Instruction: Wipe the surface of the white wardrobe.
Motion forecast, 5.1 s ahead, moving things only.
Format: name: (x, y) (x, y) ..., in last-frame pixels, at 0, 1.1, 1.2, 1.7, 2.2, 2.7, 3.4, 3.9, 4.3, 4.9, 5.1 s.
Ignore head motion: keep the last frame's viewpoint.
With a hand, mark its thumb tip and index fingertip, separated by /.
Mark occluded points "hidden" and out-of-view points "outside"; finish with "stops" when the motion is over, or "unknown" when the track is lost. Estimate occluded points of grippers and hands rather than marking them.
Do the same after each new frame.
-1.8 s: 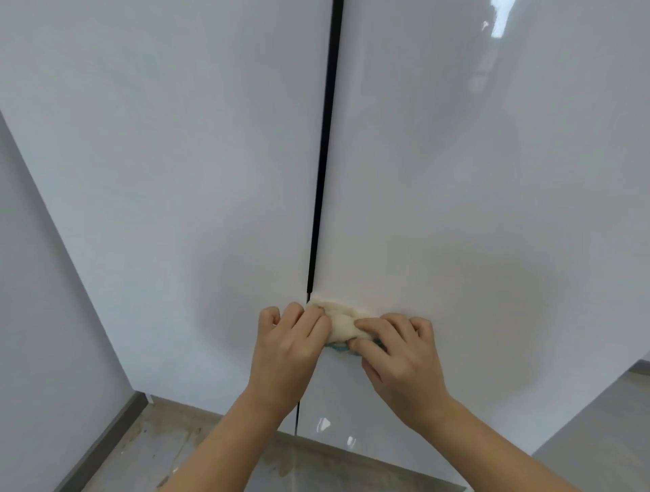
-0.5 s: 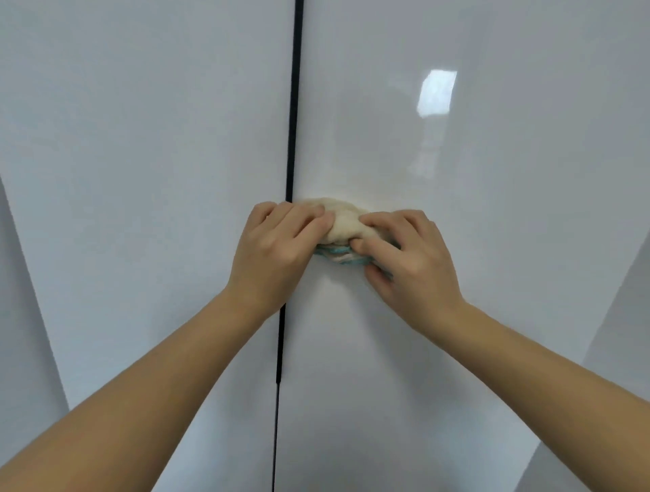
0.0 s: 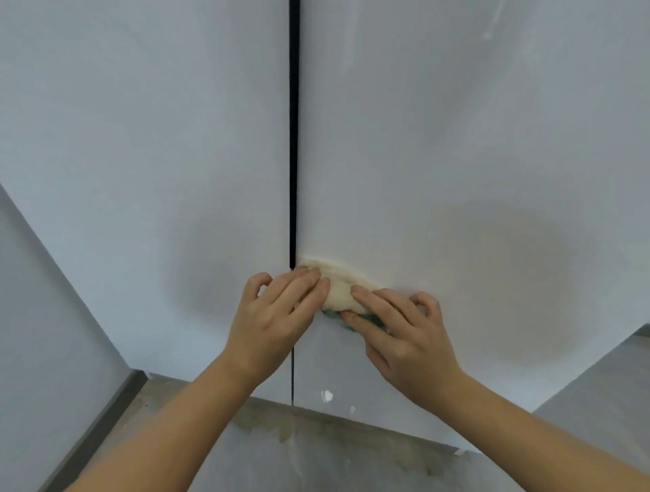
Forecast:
cream cleaning cloth with teal trim: (340, 292) (329, 310) (327, 333) (313, 394) (310, 415) (323, 350) (388, 233) (393, 266) (369, 365) (348, 421) (343, 426)
left hand: (310, 285)/(323, 276) (312, 296)/(301, 311) (308, 319)/(299, 329) (297, 385)/(290, 389) (298, 408)/(292, 413) (305, 337)/(296, 345) (347, 220)/(346, 232) (361, 251)/(351, 259) (344, 354)/(337, 356) (331, 412)/(327, 416) (329, 419)/(322, 423)
right hand: (371, 322)/(346, 306) (348, 315)/(335, 328) (340, 335)/(330, 343) (320, 397)/(317, 400) (315, 417)/(318, 417) (339, 354)/(333, 358) (424, 230)/(418, 237) (413, 262)/(412, 264) (384, 365)/(384, 362) (355, 424)/(359, 424) (348, 429)/(351, 429)

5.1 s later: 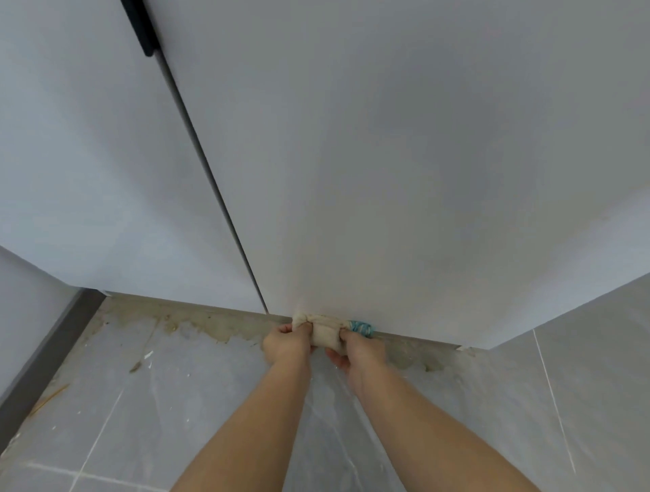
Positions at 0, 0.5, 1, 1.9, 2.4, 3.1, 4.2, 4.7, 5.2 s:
cream cleaning cloth with teal trim: (328, 331) (341, 292) outside (491, 262) (407, 342) (469, 354) hidden hidden (480, 222)
left hand: (311, 324)/(303, 329) (312, 281)/(303, 286) unknown
right hand: (333, 333)/(338, 333) (356, 292)/(359, 295) unknown

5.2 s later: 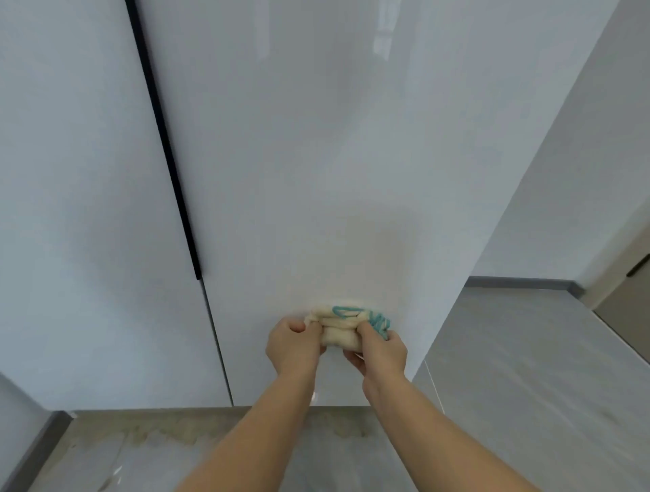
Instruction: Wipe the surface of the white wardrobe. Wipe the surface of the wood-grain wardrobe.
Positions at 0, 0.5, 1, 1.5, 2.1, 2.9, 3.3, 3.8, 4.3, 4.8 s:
cream cleaning cloth with teal trim: (345, 327) (333, 400) (326, 424) (360, 331) hidden hidden outside outside hidden hidden
left hand: (313, 324)/(309, 332) (315, 395)/(309, 403) (309, 428)/(305, 435) (337, 342)/(333, 311) unknown
right hand: (357, 327)/(362, 329) (338, 396)/(345, 402) (338, 428)/(342, 427) (381, 329)/(383, 329) unknown

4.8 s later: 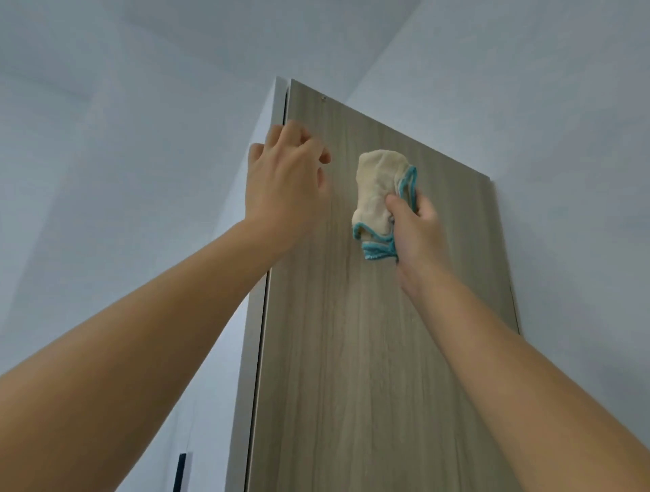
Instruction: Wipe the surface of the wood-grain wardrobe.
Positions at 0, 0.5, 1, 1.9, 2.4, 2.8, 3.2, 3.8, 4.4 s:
cream cleaning cloth with teal trim: (382, 203) (339, 138) (294, 94) (330, 112) (388, 135) (456, 165) (485, 187) (435, 165) (312, 131)
left hand: (311, 163)/(319, 155) (273, 137)/(256, 112) (274, 141)/(268, 105) (278, 143)/(292, 110) (278, 138)/(292, 107) (277, 133)/(290, 108) (278, 132)/(290, 109) (279, 133)/(289, 108) (275, 140)/(277, 134)
right hand: (388, 199)/(388, 187) (350, 126)/(351, 115) (298, 88)/(301, 71) (337, 116)/(327, 88) (393, 136)/(391, 115) (457, 172)/(459, 162) (483, 198)/(490, 189) (435, 166)/(439, 150) (314, 142)/(311, 110)

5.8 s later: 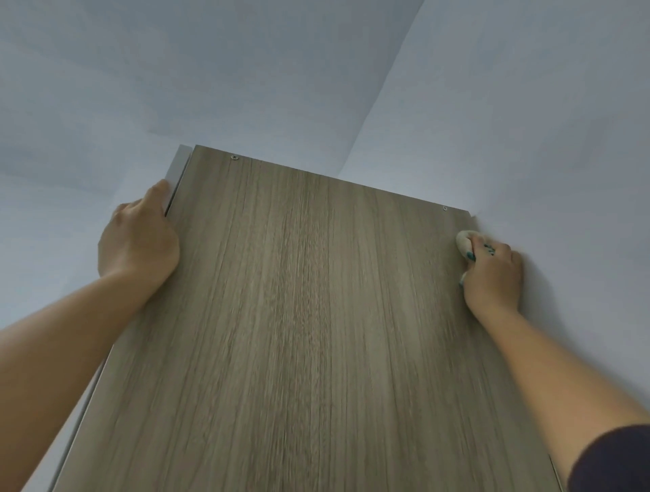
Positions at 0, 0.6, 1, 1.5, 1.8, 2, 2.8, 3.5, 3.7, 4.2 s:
cream cleaning cloth with teal trim: (474, 252) (371, 229) (212, 214) (179, 233) (286, 243) (359, 254) (487, 290) (176, 284) (162, 299) (333, 301)
left hand: (151, 216)/(168, 185) (146, 207)/(159, 196) (148, 208)/(158, 187) (150, 228)/(154, 197) (129, 247)/(143, 219) (126, 265)/(138, 227) (124, 282)/(145, 236) (117, 297)/(130, 242) (126, 302)/(127, 250) (99, 333)/(118, 272)
right hand: (468, 274)/(478, 243) (371, 236)/(371, 214) (214, 223)/(213, 193) (196, 250)/(178, 222) (294, 255)/(282, 234) (370, 270)/(357, 243) (484, 301)/(492, 277) (172, 313)/(173, 274) (171, 317)/(162, 288) (348, 320)/(331, 288)

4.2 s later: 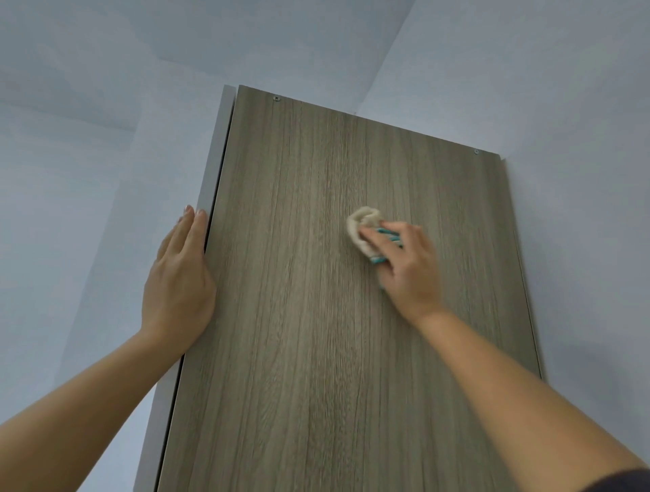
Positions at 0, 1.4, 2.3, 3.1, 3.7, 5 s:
cream cleaning cloth with teal trim: (372, 237) (255, 270) (434, 282) (409, 305) (195, 359) (470, 364)
left hand: (188, 259)/(195, 209) (186, 280)/(193, 232) (184, 300)/(188, 255) (183, 301)/(189, 256) (176, 299)/(191, 254) (175, 353)/(177, 302)
right hand: (384, 253)/(370, 226) (242, 289)/(252, 257) (440, 298)/(430, 268) (404, 323)/(404, 287) (203, 367)/(188, 343) (466, 391)/(471, 345)

